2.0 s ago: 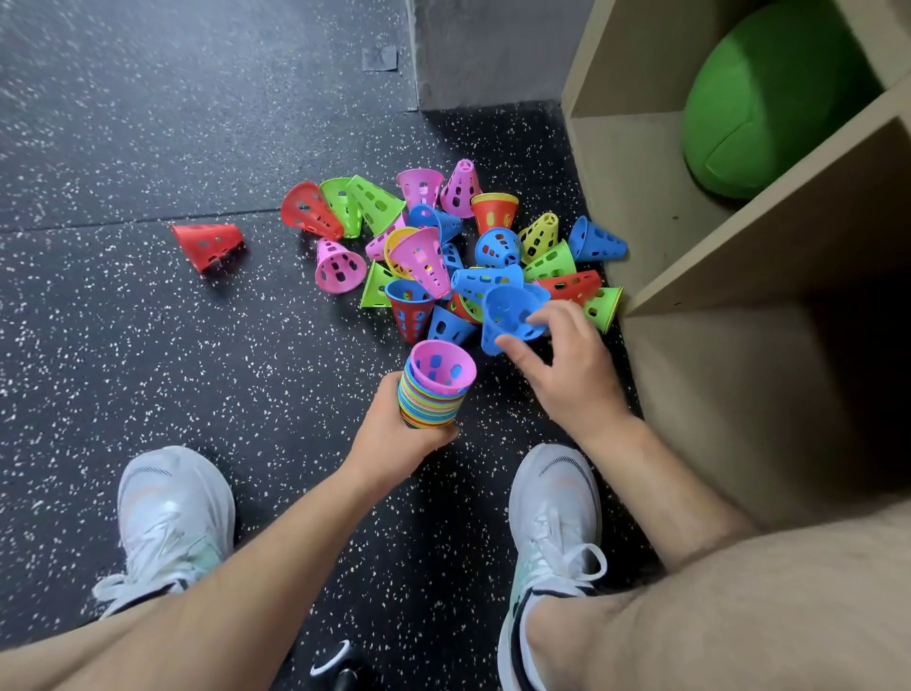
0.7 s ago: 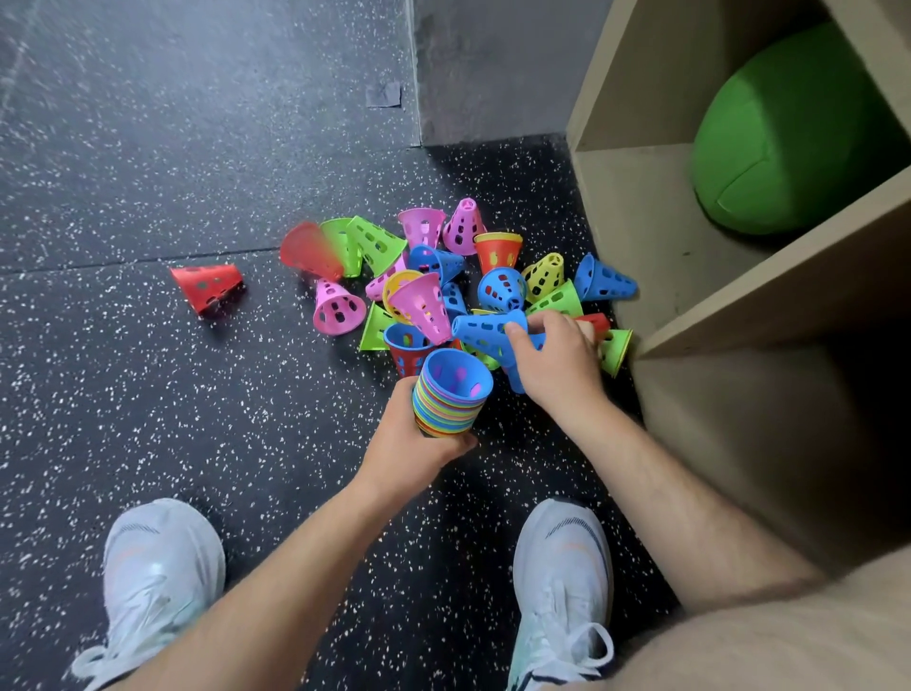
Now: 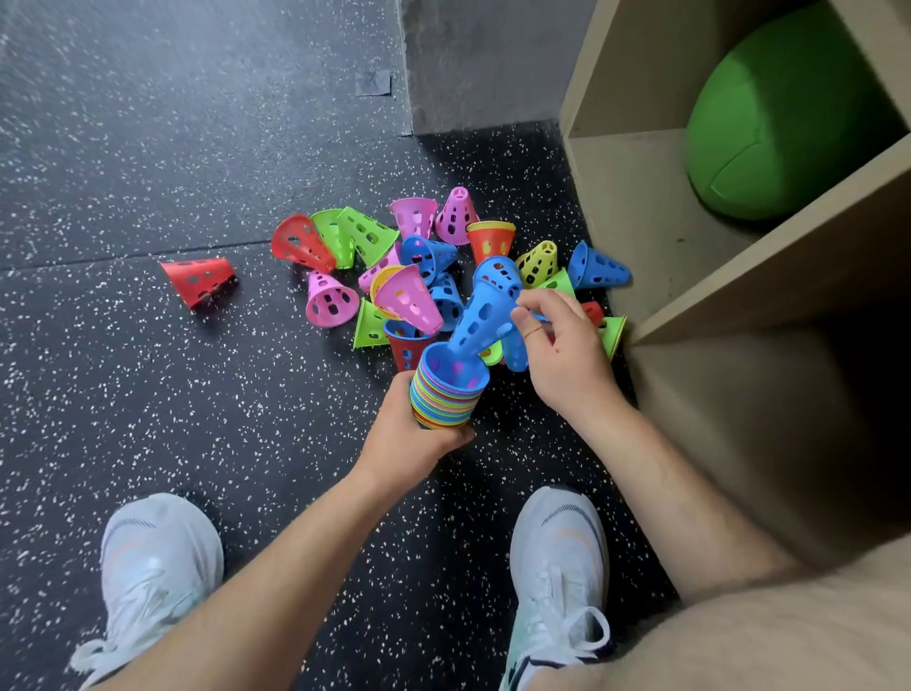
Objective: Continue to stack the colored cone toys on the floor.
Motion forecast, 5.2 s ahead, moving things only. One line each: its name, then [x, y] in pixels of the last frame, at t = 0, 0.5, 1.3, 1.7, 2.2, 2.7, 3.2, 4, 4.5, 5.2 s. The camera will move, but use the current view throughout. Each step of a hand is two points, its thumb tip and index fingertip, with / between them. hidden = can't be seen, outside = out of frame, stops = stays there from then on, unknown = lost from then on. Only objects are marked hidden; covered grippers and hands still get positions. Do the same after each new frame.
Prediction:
stack of multicolored cones: [447, 388] [461, 388] [486, 418] [482, 419] [467, 415] [441, 406] [439, 401] [438, 403] [433, 396] [440, 396]
blue cone: [483, 318] [474, 363] [498, 401] [494, 402] hidden hidden hidden hidden hidden hidden
blue cone: [514, 350] [514, 350] [542, 400] [556, 365] [505, 376] [449, 389] [442, 382] hidden hidden hidden
nested green and red cones: [491, 352] [491, 352] [491, 352] [491, 352] [491, 352] [491, 352] [474, 334] [441, 375] [434, 373] [444, 374]
blue cone: [447, 368] [447, 368] [447, 368] [447, 368] [447, 368] [447, 368] hidden hidden [472, 378] [484, 331]
left hand: [471, 434]/[436, 383] [484, 433]/[450, 384] [500, 469]/[472, 413] [497, 469]/[469, 416] [490, 460]/[456, 406] [467, 446]/[434, 393] [460, 443]/[428, 387] stops
right hand: [518, 312]/[510, 314] [493, 378]/[484, 361] [557, 440]/[536, 419] [563, 393]/[567, 375] [534, 371]/[519, 361] [458, 409]/[448, 376] [468, 352]/[470, 348] [473, 393]/[464, 382] [482, 375]/[481, 356] [511, 340]/[503, 337]

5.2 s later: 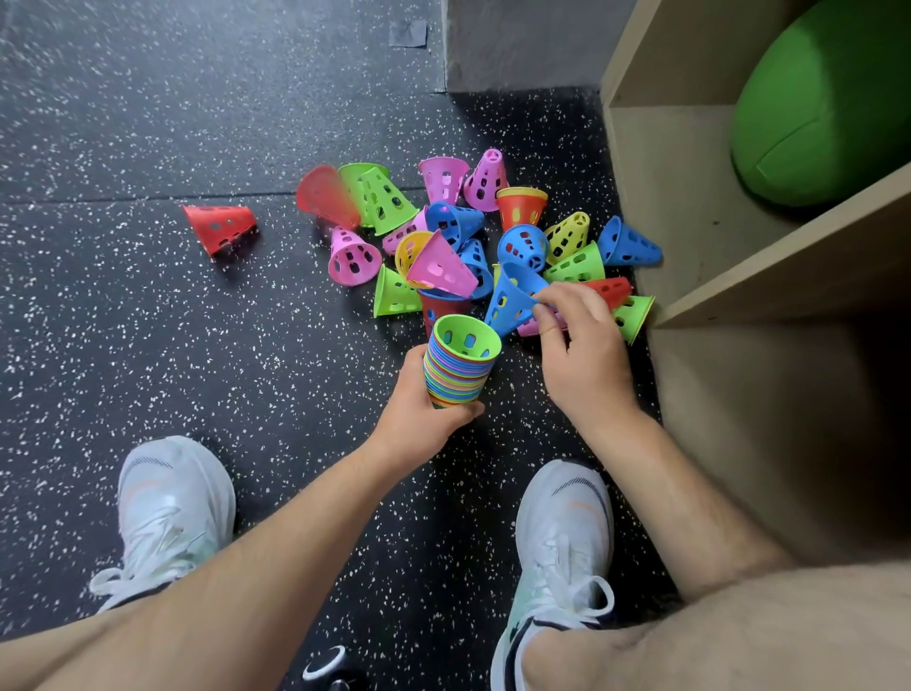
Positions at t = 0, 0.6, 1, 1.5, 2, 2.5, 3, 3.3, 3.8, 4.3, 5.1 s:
stack of multicolored cones: [460, 362] [462, 363] [481, 352] [521, 338] [528, 339] [525, 348] [523, 346] [521, 346] [518, 346] [513, 342] [521, 341]
blue cone: [512, 298] [473, 337] [492, 330] [536, 317] [545, 315] hidden hidden hidden hidden hidden hidden
red cone: [611, 292] [611, 292] [611, 292] [575, 310] [644, 285] [553, 323] [539, 322] [539, 323] hidden hidden hidden
nested green and yellow cones: [633, 315] [633, 315] [633, 315] [633, 315] [633, 315] [633, 315] [602, 335] [619, 328] [559, 308] [540, 306] hidden
pink cone: [534, 323] [534, 323] [534, 323] [534, 323] [534, 323] [534, 323] [534, 323] [534, 323] [545, 318] [554, 312] [544, 307]
left hand: [477, 407]/[445, 353] [482, 408]/[451, 353] [496, 399]/[467, 346] [531, 387]/[505, 332] [537, 388]/[512, 334] [537, 395]/[515, 336] [532, 394]/[509, 335] [534, 395]/[508, 334] [531, 395]/[506, 334] [525, 392]/[499, 334] [531, 390]/[509, 334]
right hand: [541, 308]/[532, 305] [494, 357]/[488, 349] [541, 337]/[536, 321] [567, 341]/[578, 279] [605, 287]/[650, 255] [548, 340]/[565, 303] [580, 368]/[570, 335] [625, 324]/[617, 299] [554, 312]/[550, 303] [542, 329]/[554, 325] [557, 311]/[554, 293]

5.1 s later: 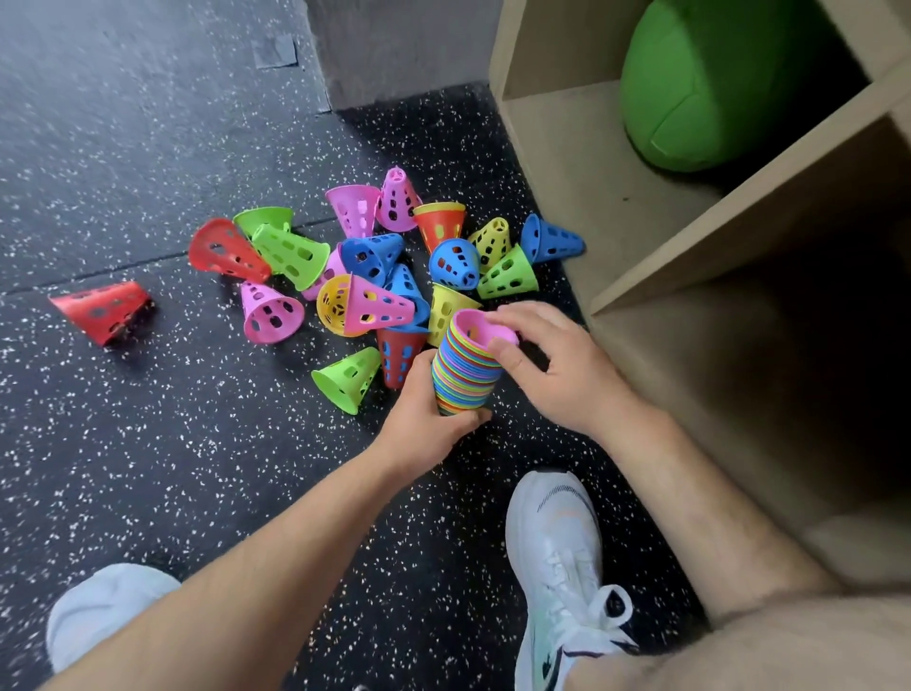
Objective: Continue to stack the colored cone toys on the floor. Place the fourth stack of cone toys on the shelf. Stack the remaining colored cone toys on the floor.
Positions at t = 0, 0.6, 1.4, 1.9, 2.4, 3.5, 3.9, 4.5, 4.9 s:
stack of multicolored cones: [468, 365] [535, 103] hidden hidden hidden hidden hidden hidden hidden
red cone: [101, 309] [101, 309] [101, 309] [101, 309] [101, 309] [101, 309] [135, 320] [174, 338] [175, 342]
pink cone: [270, 313] [270, 313] [270, 313] [270, 313] [270, 313] [270, 313] [270, 313] [250, 306] [259, 325]
left hand: [490, 413]/[455, 359] [542, 222]/[460, 102] unknown
right hand: [497, 337]/[490, 316] [577, 190]/outside unknown

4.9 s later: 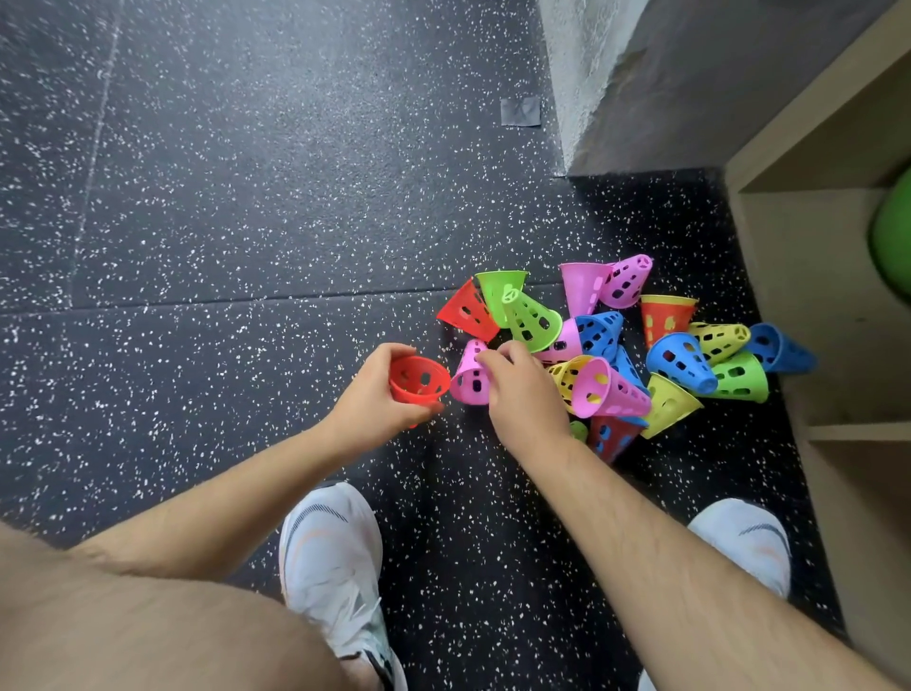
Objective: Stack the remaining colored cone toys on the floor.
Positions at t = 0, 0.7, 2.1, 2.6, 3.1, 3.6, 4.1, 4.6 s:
red cone: [419, 383] [402, 382] [394, 352] [418, 330] [419, 331] [414, 347] [439, 376] [421, 385]
pink cone: [473, 373] [413, 364] [390, 339] hidden hidden hidden hidden hidden
red cone: [468, 311] [468, 311] [411, 325] [428, 316] [431, 319] [412, 330] hidden hidden
green cone: [500, 289] [500, 289] [500, 289] [489, 281] [480, 290] [438, 323] [454, 361] [434, 371]
green cone: [532, 321] [532, 321] [532, 321] [532, 321] [532, 321] [532, 321] [492, 369] [479, 368]
left hand: [438, 411]/[413, 354] [429, 404]/[415, 349] [435, 371]/[409, 320] [458, 347]/[427, 293] [458, 350]/[431, 298] [456, 372]/[430, 317] [482, 404]/[455, 342] [457, 409]/[434, 354]
right hand: [501, 383]/[482, 362] [423, 368]/[422, 353] [434, 329]/[427, 326] [483, 283]/[483, 254] [489, 273]/[491, 286] [459, 329]/[454, 318] [505, 358]/[506, 335] [493, 361]/[498, 359]

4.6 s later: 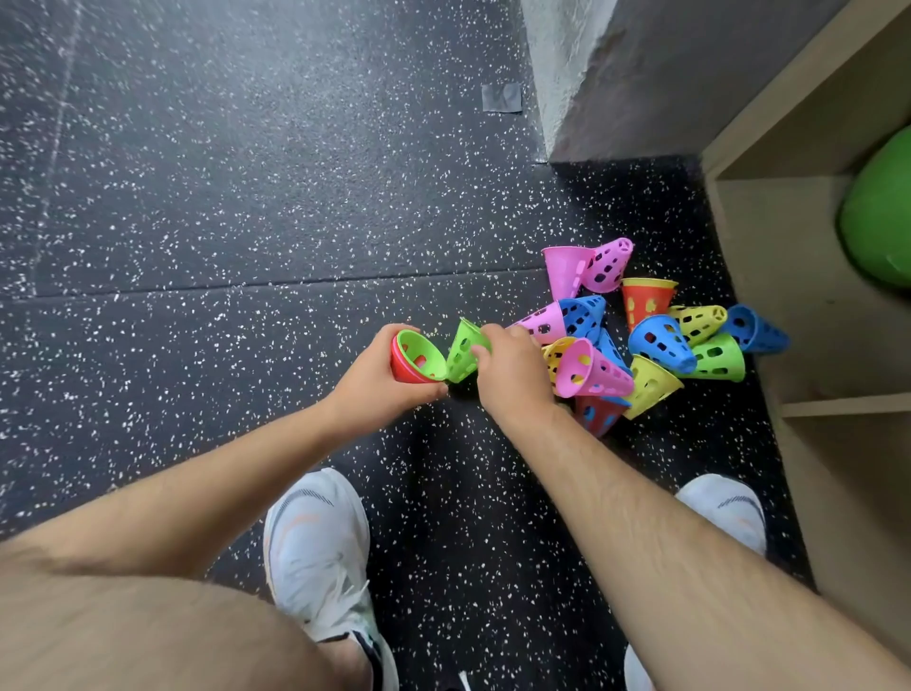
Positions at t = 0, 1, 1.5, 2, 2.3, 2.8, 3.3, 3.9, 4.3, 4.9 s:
red cone: [407, 369] [456, 388] [487, 428] [508, 421] [494, 421] [493, 434] [472, 420] [466, 416] [454, 425] [462, 407]
green cone: [465, 350] [482, 394] [531, 455] [544, 446] hidden hidden hidden hidden hidden hidden
pink cone: [591, 370] [591, 370] [571, 344] [534, 369] [498, 388] [499, 410] [480, 400] hidden hidden hidden
green cone: [534, 440] [534, 440] [534, 440] [534, 440] [534, 440] [548, 441] [547, 398] [482, 396] [470, 404] [478, 389]
yellow cone: [555, 356] [555, 356] [555, 356] [555, 356] [555, 356] [555, 356] [555, 356] [555, 356] [552, 403] [561, 351]
left hand: [443, 392]/[420, 337] [500, 423]/[475, 357] [534, 465]/[504, 395] [555, 453]/[521, 389] [538, 451]/[514, 391] [533, 464]/[511, 405] [511, 450]/[490, 391] [515, 448]/[487, 386] [496, 452]/[471, 394] [501, 435]/[479, 378]
right hand: [479, 344]/[484, 342] [547, 393]/[526, 357] [607, 388]/[597, 374] [594, 424]/[578, 414] [555, 446]/[549, 413] [568, 492]/[544, 459] [575, 426]/[574, 406] [519, 422]/[506, 390] [555, 444]/[537, 425] [578, 378]/[573, 368]

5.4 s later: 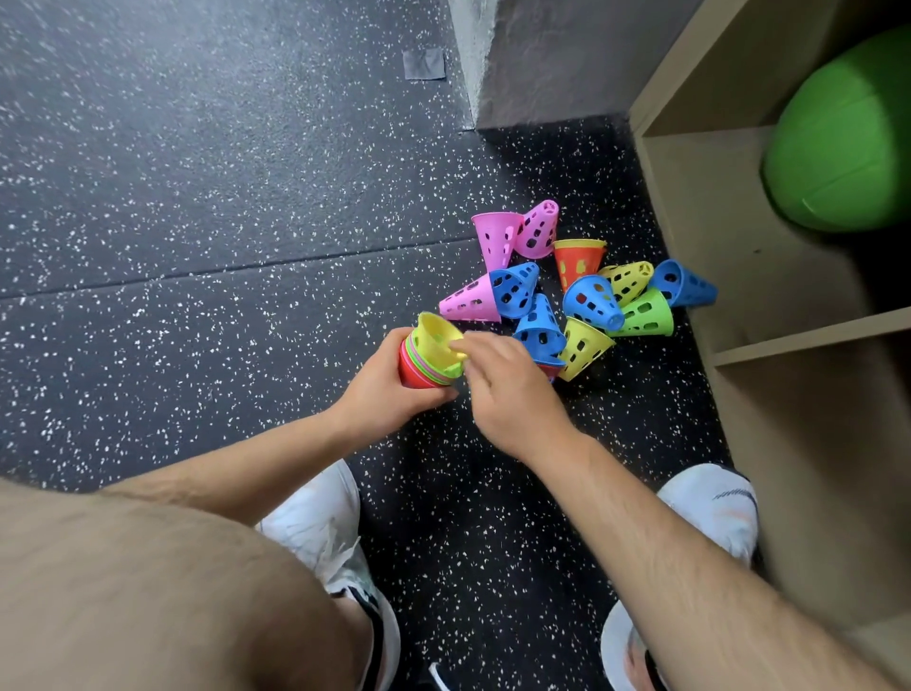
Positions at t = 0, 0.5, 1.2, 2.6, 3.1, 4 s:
red cone: [416, 375] [450, 379] [437, 385] [397, 352] [396, 352] [428, 336]
yellow cone: [438, 343] [488, 363] [473, 368] hidden hidden hidden
nested red and blue cones: [549, 369] [529, 381] [517, 352] [418, 325] [416, 327] hidden
pink cone: [471, 301] [471, 301] [471, 301] [462, 297] [434, 284] [453, 311]
left hand: [454, 395]/[429, 340] [487, 405]/[466, 350] [476, 411]/[450, 354] [434, 369]/[416, 320] [435, 367]/[414, 317] [469, 354]/[448, 306]
right hand: [471, 366]/[455, 343] [532, 373]/[534, 339] [536, 343]/[525, 347] [486, 301]/[489, 302] [474, 285]/[465, 281] [510, 307]/[507, 282]

